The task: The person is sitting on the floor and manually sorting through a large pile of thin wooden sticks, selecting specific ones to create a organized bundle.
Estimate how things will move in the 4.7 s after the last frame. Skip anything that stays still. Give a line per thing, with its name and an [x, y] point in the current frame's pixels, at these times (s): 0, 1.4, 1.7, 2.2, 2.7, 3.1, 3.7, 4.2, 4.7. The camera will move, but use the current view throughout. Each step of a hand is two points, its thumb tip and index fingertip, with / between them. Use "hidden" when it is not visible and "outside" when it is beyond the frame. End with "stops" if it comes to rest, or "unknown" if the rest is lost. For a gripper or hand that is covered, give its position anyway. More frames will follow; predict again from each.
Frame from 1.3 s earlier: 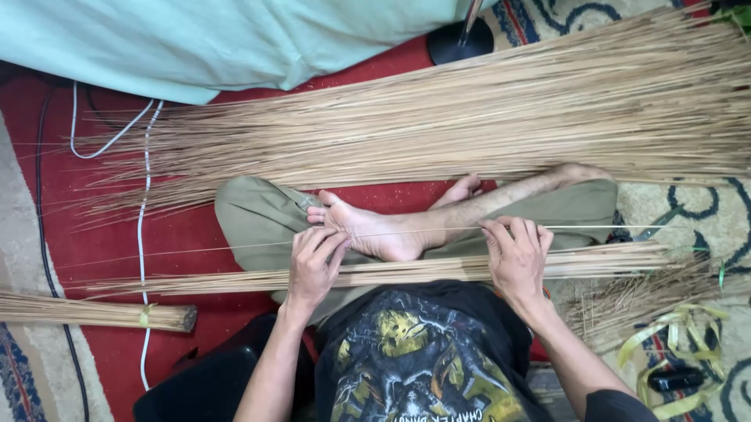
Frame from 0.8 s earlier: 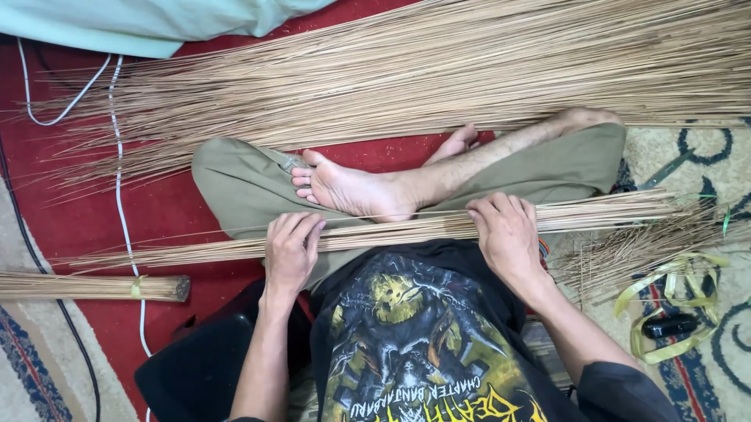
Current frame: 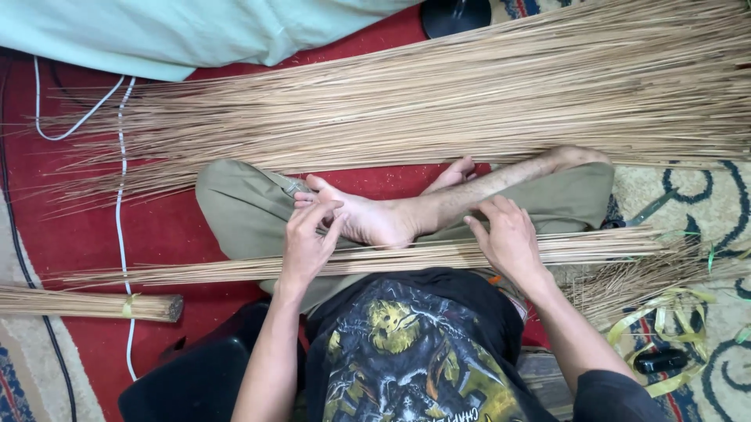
loose bundle of thin sticks: [397, 258] [397, 258] [397, 258] [397, 258] [397, 258] [402, 256] [399, 259] [405, 271] [405, 271]
thin wooden stick: hidden hidden hidden [414, 130] [407, 211] hidden hidden hidden hidden
left hand: [344, 217]/[343, 206] [364, 121]/[363, 118] [359, 117]/[363, 113] [358, 145]/[356, 140] [348, 223]/[343, 217] [351, 251]/[348, 248] [352, 259]/[351, 255] [362, 199]/[362, 193] [372, 130]/[375, 128]
right hand: [470, 221]/[470, 212] [462, 100]/[462, 102] [464, 102]/[463, 103] [490, 131]/[488, 128] [484, 207]/[476, 207] [470, 249]/[465, 246] [462, 255]/[459, 250] [462, 208]/[460, 201] [457, 125]/[454, 122]

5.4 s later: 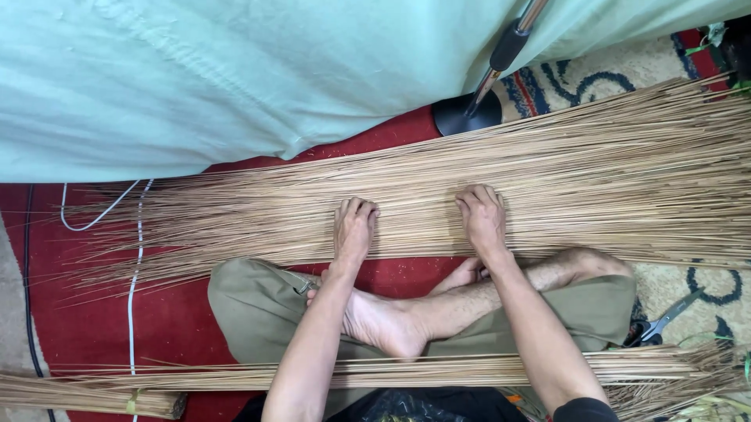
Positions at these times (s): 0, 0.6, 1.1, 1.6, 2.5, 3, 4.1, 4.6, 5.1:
loose bundle of thin sticks: [411, 372] [411, 372] [411, 372] [411, 372] [393, 361] [393, 359] [402, 371] stops
thin wooden stick: hidden hidden [414, 217] [406, 276] [386, 366] hidden hidden hidden hidden
left hand: [376, 214]/[375, 211] [376, 212]/[376, 211] [378, 229]/[380, 222] [349, 285]/[349, 279] [340, 367]/[344, 362] [336, 373]/[333, 370] [355, 321]/[352, 320] [370, 228]/[368, 227] [367, 216]/[367, 214]
right hand: [456, 202]/[457, 200] [458, 201]/[460, 202] [467, 213]/[464, 212] [468, 277]/[468, 270] [423, 370]/[425, 363] [425, 370]/[430, 366] [446, 328]/[444, 323] [462, 223]/[461, 218] [455, 205]/[457, 203]

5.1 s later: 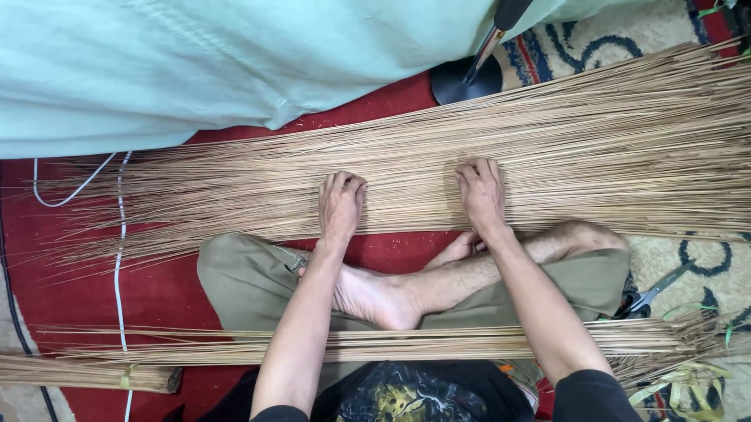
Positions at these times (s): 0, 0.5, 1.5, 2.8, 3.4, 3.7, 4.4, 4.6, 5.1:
loose bundle of thin sticks: [399, 345] [399, 345] [399, 345] [395, 330] [400, 345] stops
left hand: [362, 187]/[363, 185] [368, 188]/[368, 187] [317, 243]/[317, 240] [331, 349]/[330, 346] [354, 313]/[354, 305] [366, 250]/[367, 242] [366, 190]/[368, 188] [366, 188]/[367, 188] [368, 195]/[369, 193]
right hand: [455, 175]/[457, 173] [457, 174]/[459, 174] [505, 204]/[504, 199] [432, 347]/[439, 345] [448, 311]/[451, 305] [453, 244]/[455, 237] [456, 180]/[456, 177] [455, 178]/[455, 177] [463, 187]/[463, 185]

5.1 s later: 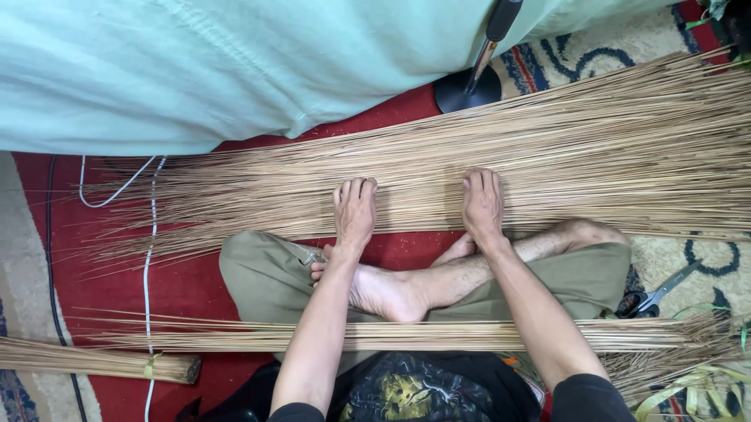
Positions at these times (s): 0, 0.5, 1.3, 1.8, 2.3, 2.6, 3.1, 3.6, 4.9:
loose bundle of thin sticks: [411, 336] [411, 336] [405, 333] [400, 334] [393, 335] [393, 335] [402, 351] stops
thin wooden stick: hidden [408, 224] [408, 331] hidden hidden hidden hidden hidden hidden
left hand: [374, 188]/[375, 187] [342, 235]/[346, 229] [359, 337]/[364, 332] [352, 344]/[346, 333] [345, 336]/[341, 330] [355, 333]/[349, 321] [366, 286]/[366, 281] [371, 229]/[373, 225] [378, 199]/[378, 197]
right hand: [464, 180]/[463, 179] [480, 223]/[481, 221] [448, 333]/[450, 327] [441, 333]/[444, 331] [427, 333]/[428, 331] [430, 331]/[430, 326] [444, 298]/[446, 293] [463, 226]/[462, 221] [464, 187]/[465, 186]

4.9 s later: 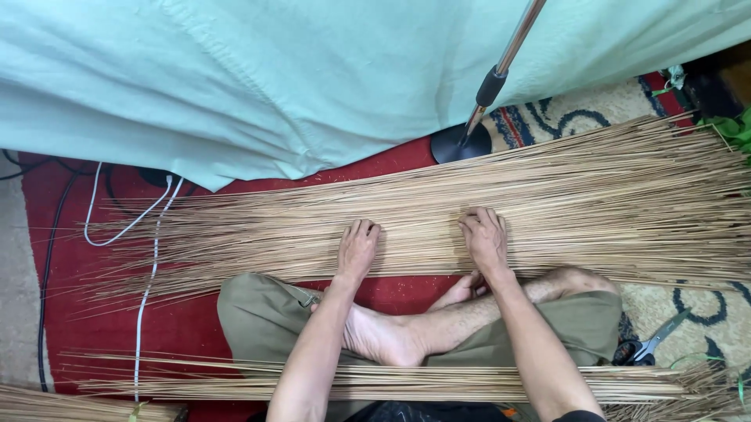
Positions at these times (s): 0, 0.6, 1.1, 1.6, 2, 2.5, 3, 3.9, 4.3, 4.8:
loose bundle of thin sticks: [408, 382] [408, 382] [408, 382] [408, 382] [408, 382] [408, 382] [408, 382] [373, 395] [379, 419] [379, 419]
thin wooden stick: hidden hidden hidden [419, 221] [410, 267] [394, 333] [392, 357] hidden hidden hidden
left hand: [378, 234]/[378, 232] [380, 233]/[379, 231] [380, 229]/[380, 227] [370, 235]/[372, 230] [339, 280]/[346, 275] [352, 337]/[352, 324] [352, 361]/[356, 356] [332, 351]/[324, 347] [274, 288]/[254, 275] [246, 274]/[242, 286]
right hand: [459, 224]/[460, 223] [461, 220]/[461, 220] [463, 219]/[461, 218] [476, 222]/[470, 219] [487, 263]/[482, 258] [453, 328]/[447, 323] [440, 357]/[440, 352] [437, 359]/[440, 353] [480, 303]/[499, 284] [553, 302]/[549, 290]

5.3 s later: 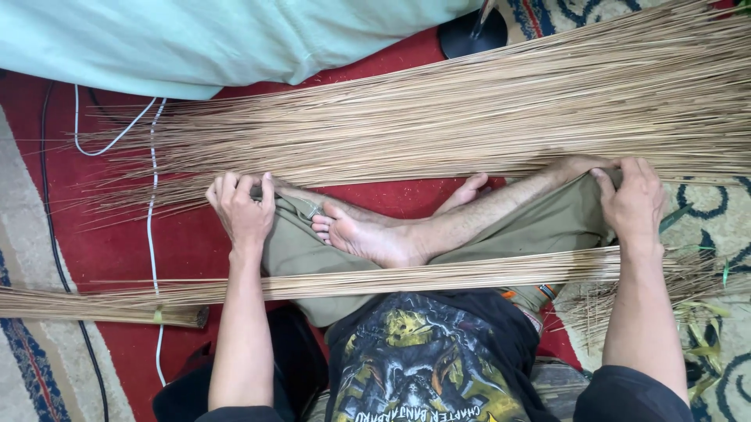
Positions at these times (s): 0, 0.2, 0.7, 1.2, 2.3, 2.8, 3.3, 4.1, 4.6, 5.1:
left hand: [267, 175]/[260, 185] [276, 177]/[264, 185] [307, 174]/[294, 179] [292, 173]/[282, 176] [298, 176]/[291, 174] [319, 203]/[326, 200] [328, 180]/[323, 182] [352, 201]/[349, 194] [324, 212]/[328, 213] [348, 256]/[344, 253]
right hand: [597, 171]/[617, 171] [626, 188]/[635, 183] [658, 113]/[659, 104] [654, 162]/[649, 159] [514, 200]/[514, 190] [495, 218]/[502, 198] [499, 212]/[505, 197] [497, 207]/[504, 198] [488, 229]/[493, 219] [494, 230]/[497, 224]

